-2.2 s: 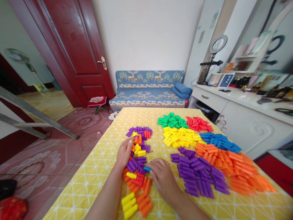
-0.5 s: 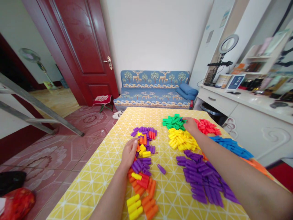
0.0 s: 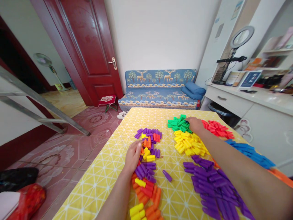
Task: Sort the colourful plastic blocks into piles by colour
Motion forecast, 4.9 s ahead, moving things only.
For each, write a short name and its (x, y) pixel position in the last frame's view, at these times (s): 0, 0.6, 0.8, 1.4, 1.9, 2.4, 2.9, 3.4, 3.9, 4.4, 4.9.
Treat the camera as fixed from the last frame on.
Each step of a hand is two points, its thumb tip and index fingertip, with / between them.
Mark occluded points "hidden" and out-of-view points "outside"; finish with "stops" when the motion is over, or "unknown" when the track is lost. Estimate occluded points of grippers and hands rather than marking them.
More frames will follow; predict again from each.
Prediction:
blue plastic block: hidden (187, 122) (186, 122) (195, 119) (234, 140) hidden hidden hidden hidden hidden hidden
red plastic block: (157, 137) (157, 137) (157, 137) (157, 137) (157, 137) (157, 137) (157, 137) (157, 138) (148, 159) (151, 154) (150, 156)
left hand: (141, 143)/(145, 142) (141, 144)/(145, 142) (141, 144)/(145, 142) (140, 144)/(144, 142) (140, 144)/(144, 142) (141, 144)/(144, 142) (141, 144)/(145, 143) (141, 143)/(144, 141) (145, 148)/(148, 146) (152, 156)/(152, 155) (145, 148)/(148, 154)
right hand: (191, 124)/(184, 121) (191, 125)/(188, 123) (189, 125)/(184, 120) (195, 122)/(194, 116) (235, 144)/(231, 136) (233, 145)/(230, 141) (185, 155)/(179, 149) (153, 131)/(153, 131) (156, 157)/(154, 153) (156, 161)/(155, 158) (162, 158)/(160, 151)

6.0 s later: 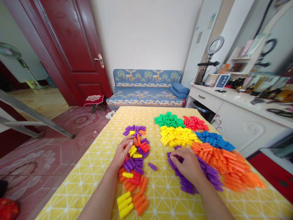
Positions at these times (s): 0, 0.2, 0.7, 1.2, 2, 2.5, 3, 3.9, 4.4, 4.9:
red plastic block: (145, 147) (145, 147) (145, 147) (146, 148) (166, 131) hidden hidden hidden hidden hidden
left hand: (133, 142)/(137, 142) (133, 142)/(137, 143) (133, 142)/(137, 143) (133, 142)/(137, 143) (133, 142)/(137, 143) (133, 142)/(137, 143) (133, 142)/(137, 143) (138, 144)/(137, 136) (151, 133)/(150, 129) (136, 125)/(136, 124)
right hand: (172, 156)/(171, 158) (170, 160)/(168, 161) (151, 154)/(147, 147) (147, 151)/(143, 144) (169, 130)/(170, 127) unknown

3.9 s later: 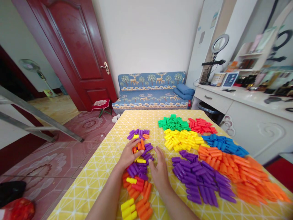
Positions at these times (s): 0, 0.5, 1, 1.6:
left hand: (142, 148)/(141, 140) (154, 137)/(153, 132) (140, 129)/(140, 128) (137, 151)/(141, 143)
right hand: (153, 159)/(154, 148) (151, 159)/(155, 146) (153, 158)/(157, 145) (148, 164)/(147, 148)

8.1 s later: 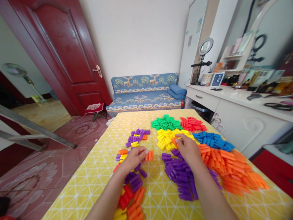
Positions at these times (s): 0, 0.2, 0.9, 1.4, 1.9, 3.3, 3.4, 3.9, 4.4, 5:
single purple plastic peg: (143, 173) (143, 173) (143, 173) (143, 173) (143, 173) (143, 173) (143, 173) (143, 173) (146, 173) (170, 150)
orange plastic block: (175, 141) (192, 129) (191, 147) hidden hidden hidden hidden hidden hidden hidden
orange plastic block: (149, 156) (148, 152) (146, 149) (148, 153) (168, 141) hidden hidden hidden hidden hidden
purple plastic block: hidden hidden hidden hidden hidden (137, 165) (137, 165) (139, 164) (137, 167) (160, 166)
left hand: (150, 151)/(147, 157) (149, 148)/(146, 154) (146, 145)/(145, 151) (149, 150)/(148, 155) (146, 146)/(145, 149) (131, 163)/(137, 156) (133, 165)/(139, 157) (137, 163)/(142, 153) (135, 165)/(142, 161) (155, 165)/(158, 162)
right hand: (177, 138)/(175, 136) (191, 131)/(193, 132) (217, 147)/(209, 141) (146, 158)/(143, 149) (166, 144)/(168, 140) (143, 189)/(139, 189) (139, 197)/(138, 196) (149, 176)/(145, 165) (148, 175)/(143, 174) (169, 152)/(169, 149)

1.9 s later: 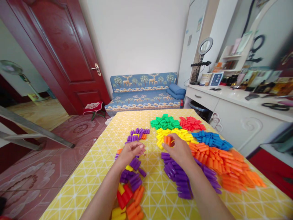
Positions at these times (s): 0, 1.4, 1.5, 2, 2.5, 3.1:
single purple plastic peg: (142, 172) (142, 172) (142, 172) (142, 172) (145, 172) (169, 149)
purple plastic block: hidden (136, 164) (136, 164) (138, 163) (137, 166) (160, 165)
left hand: (145, 145)/(145, 148) (131, 163)/(137, 155) (132, 164)/(138, 156) (137, 162)/(141, 152) (135, 164)/(142, 161) (154, 164)/(158, 161)
right hand: (166, 144)/(167, 139) (142, 188)/(139, 188) (138, 196)/(137, 195) (148, 175)/(144, 164) (147, 174)/(142, 173) (169, 151)/(169, 148)

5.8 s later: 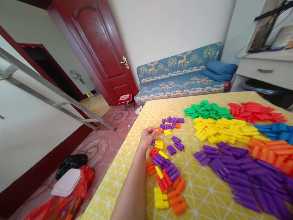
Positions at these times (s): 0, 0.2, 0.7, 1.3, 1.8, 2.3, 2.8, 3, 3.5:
orange plastic block: (158, 131) (159, 131) (159, 131) (169, 129) (179, 130) outside (290, 154) hidden hidden
left hand: (160, 130)/(160, 130) (161, 130)/(160, 130) (162, 129)/(161, 131) (170, 127)/(166, 129) (183, 133)/(178, 131) (168, 129)/(166, 127) (165, 128)/(164, 126) (164, 129)/(163, 128) (158, 147)/(164, 142)

